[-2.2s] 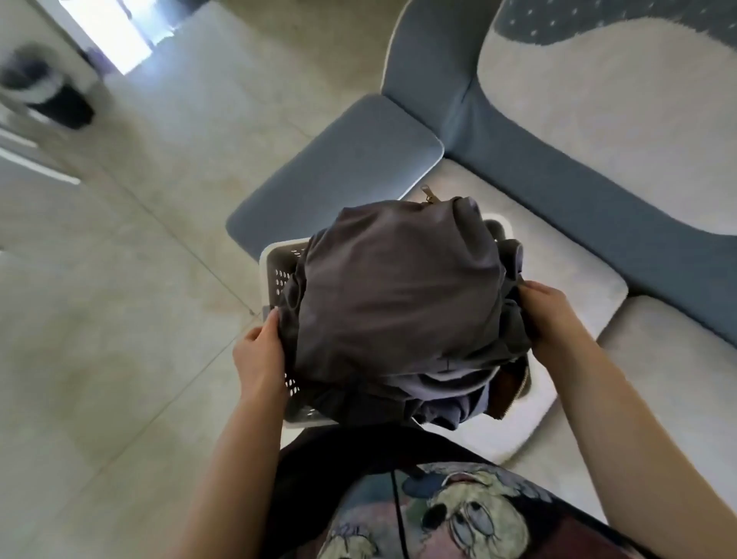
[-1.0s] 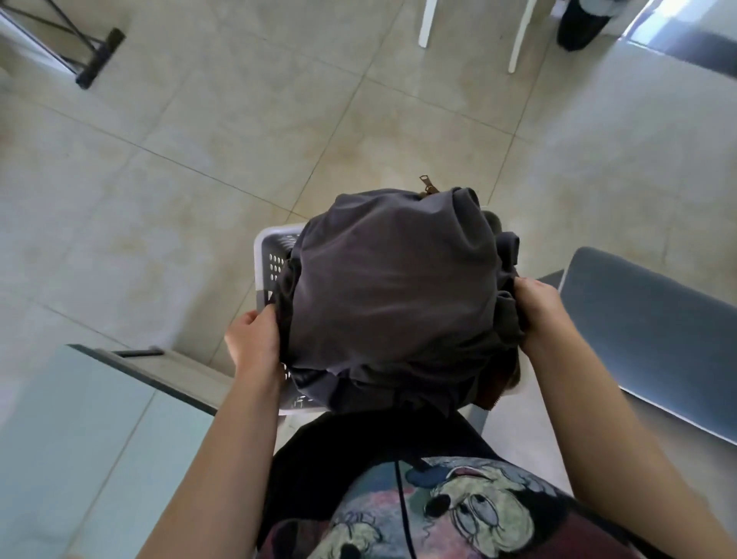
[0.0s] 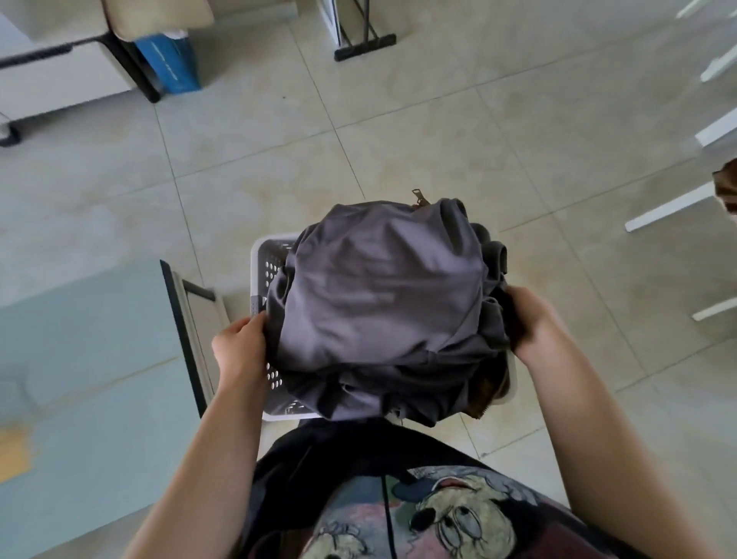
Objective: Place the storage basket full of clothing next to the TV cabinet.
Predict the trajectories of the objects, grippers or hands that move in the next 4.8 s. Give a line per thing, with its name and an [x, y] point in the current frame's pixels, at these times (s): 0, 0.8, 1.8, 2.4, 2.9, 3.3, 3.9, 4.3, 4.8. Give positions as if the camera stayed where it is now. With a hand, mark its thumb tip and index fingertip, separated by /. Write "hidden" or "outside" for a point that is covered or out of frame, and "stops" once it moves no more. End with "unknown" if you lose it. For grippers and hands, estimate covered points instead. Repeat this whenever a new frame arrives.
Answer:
basket full of dark clothes: [382, 315] [269, 146] outside outside outside outside outside outside outside
left hand: [272, 318]/[272, 321] [162, 148]/[158, 140] outside outside outside outside outside outside outside
right hand: [491, 289]/[484, 292] [341, 87]/[335, 81] outside outside outside outside outside outside outside

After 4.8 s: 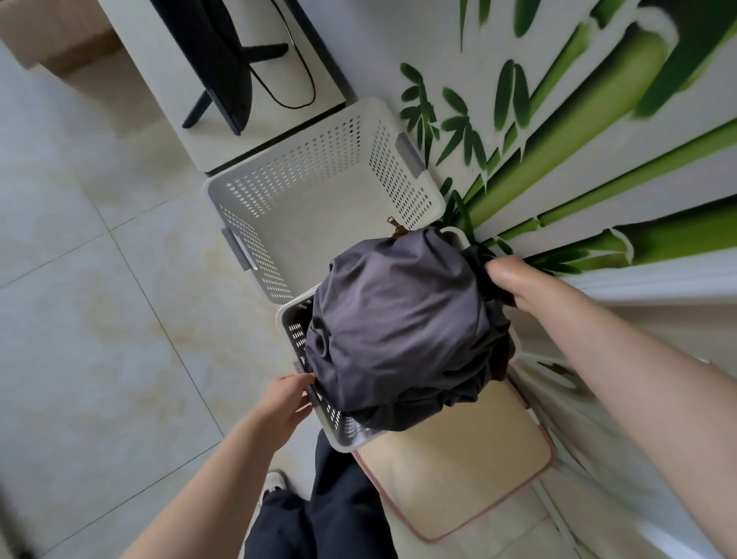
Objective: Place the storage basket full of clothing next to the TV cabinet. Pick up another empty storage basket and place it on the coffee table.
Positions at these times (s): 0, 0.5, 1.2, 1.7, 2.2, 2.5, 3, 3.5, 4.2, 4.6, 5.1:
basket full of dark clothes: [398, 337] [417, 352] [417, 352] [417, 352] [417, 352] [417, 352] [417, 352] [417, 352] hidden hidden hidden
white perforated basket with gray handles: [326, 207] [326, 207] [331, 220] [279, 188] [248, 230] [168, 324] outside outside outside outside outside
left hand: [310, 382]/[318, 381] [236, 283]/[241, 283] [238, 236]/[241, 236] [151, 200]/[156, 207] [35, 269]/[54, 280] outside outside unknown
right hand: [486, 266]/[481, 268] [435, 172]/[429, 184] [398, 154]/[405, 144] [348, 92]/[352, 125] [345, 113]/[343, 139] [274, 179]/[278, 218] outside outside outside outside outside

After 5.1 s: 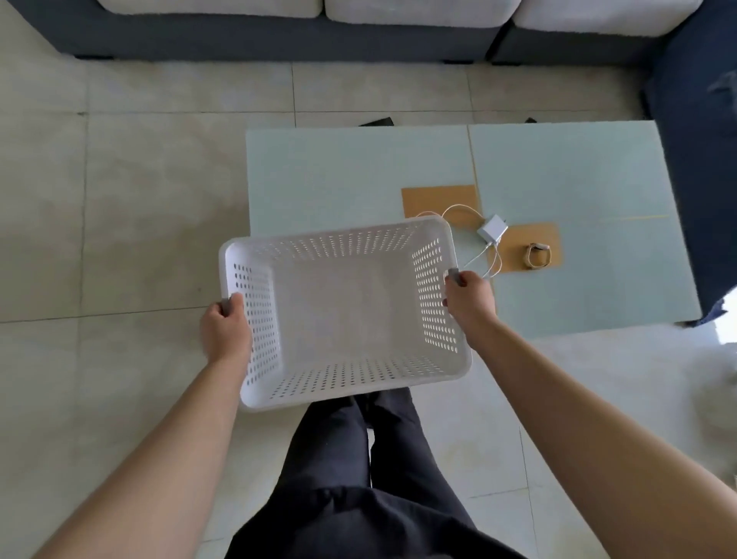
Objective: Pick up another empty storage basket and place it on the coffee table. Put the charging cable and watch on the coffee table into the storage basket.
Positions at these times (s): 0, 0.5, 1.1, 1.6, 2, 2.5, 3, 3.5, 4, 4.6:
white perforated basket with gray handles: [346, 311] [332, 270] [337, 261] [341, 254] [336, 255] [338, 253] [339, 252] stops
white charging cable with plug: [472, 234] [472, 234] [472, 234] [472, 234] [472, 234] [461, 242] [467, 251] [463, 230] [353, 266] [363, 283]
left hand: [234, 295]/[241, 316] [252, 318]/[262, 328] [307, 337]/[311, 344] [317, 331]/[322, 338] [317, 335]/[324, 339] unknown
right hand: [455, 272]/[445, 286] [394, 188]/[385, 182] [365, 168]/[352, 156] [482, 228]/[489, 235] [469, 241]/[491, 261] [474, 261]/[474, 263] [492, 250]/[493, 243] [502, 193]/[522, 199] [362, 230]/[359, 232] [352, 242]/[360, 271]

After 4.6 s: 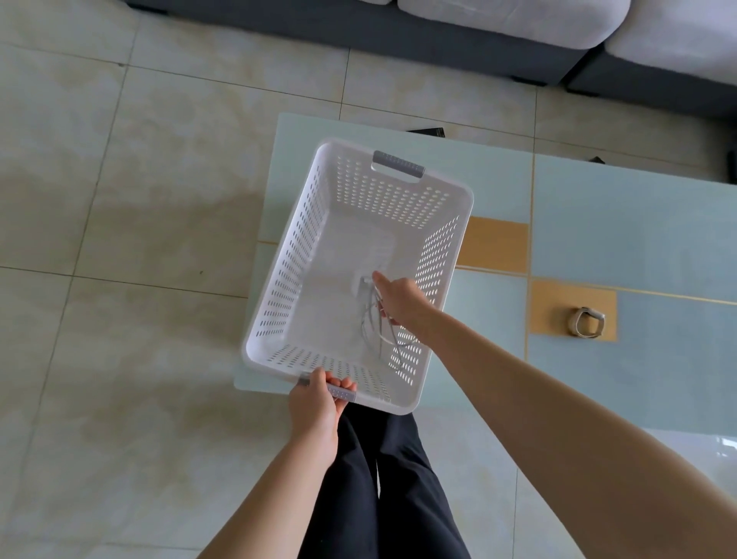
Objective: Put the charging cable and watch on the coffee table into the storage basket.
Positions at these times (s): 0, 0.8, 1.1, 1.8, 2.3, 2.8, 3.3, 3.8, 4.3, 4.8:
white perforated basket with gray handles: [357, 277] [412, 268] [430, 263] [432, 264] [435, 266] [424, 271] [421, 271] [419, 274] [438, 328] [425, 501]
watch with light strap: [587, 323] [587, 323] [593, 316] [581, 318] [555, 302] [427, 278] [430, 305] stops
left hand: [323, 375]/[330, 379] [388, 370]/[398, 370] [408, 366]/[418, 365] [407, 362]/[416, 362] [410, 366]/[418, 364] [391, 363]/[401, 364] [381, 362]/[389, 364] [377, 361]/[384, 364] [328, 386]/[346, 393] outside
right hand: [373, 271]/[375, 308] [593, 327]/[583, 323] [586, 330]/[581, 336] [573, 337]/[574, 343] [563, 304]/[570, 293] [433, 275]/[432, 264] [442, 252]/[432, 253] [488, 159]/[475, 170] [519, 218]/[524, 241] [575, 328]/[555, 319]

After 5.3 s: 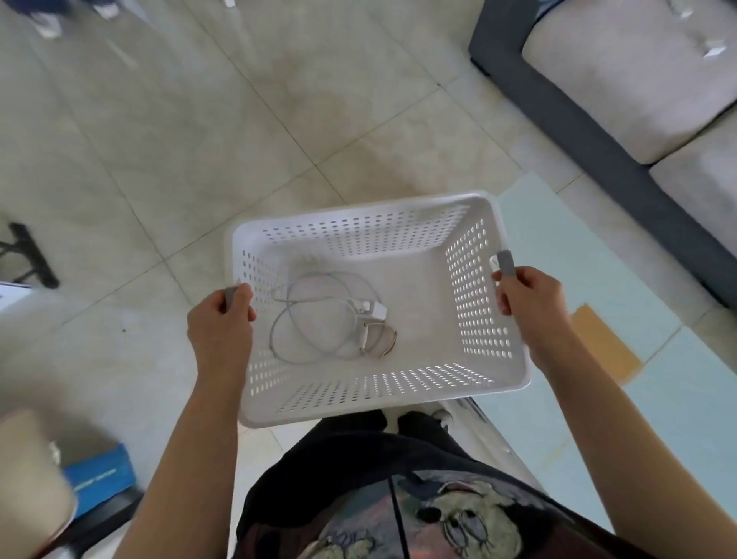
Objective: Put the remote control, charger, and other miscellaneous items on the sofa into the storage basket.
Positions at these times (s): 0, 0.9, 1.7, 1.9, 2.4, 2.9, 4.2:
white perforated basket with gray handles: [375, 309] [302, 85] outside outside outside outside outside
left hand: [243, 285]/[252, 311] [186, 50]/[197, 79] outside outside outside outside outside
right hand: [504, 281]/[493, 286] [411, 71]/[407, 75] outside outside outside outside outside

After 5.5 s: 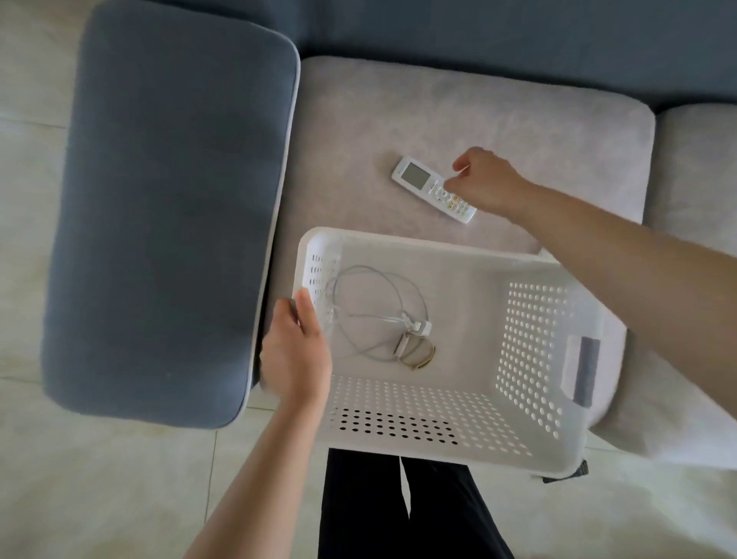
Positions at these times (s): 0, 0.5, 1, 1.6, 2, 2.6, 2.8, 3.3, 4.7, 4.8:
white remote control: [434, 190] [430, 189] [433, 176] [481, 346] [460, 323] [455, 335] [465, 340] stops
white charger adapter: [554, 246] [554, 246] [554, 246] [554, 246] [554, 246] [554, 246] [554, 246] [554, 246] [606, 203] [632, 190]
right hand: [445, 182]/[454, 166] [435, 216]/[444, 173] [432, 207]/[440, 160] [476, 390]/[492, 334] [451, 347]/[474, 324] [457, 349]/[468, 326] [479, 344]/[478, 321] [664, 259]/[650, 242] [588, 224]/[613, 173] [611, 217]/[646, 155]

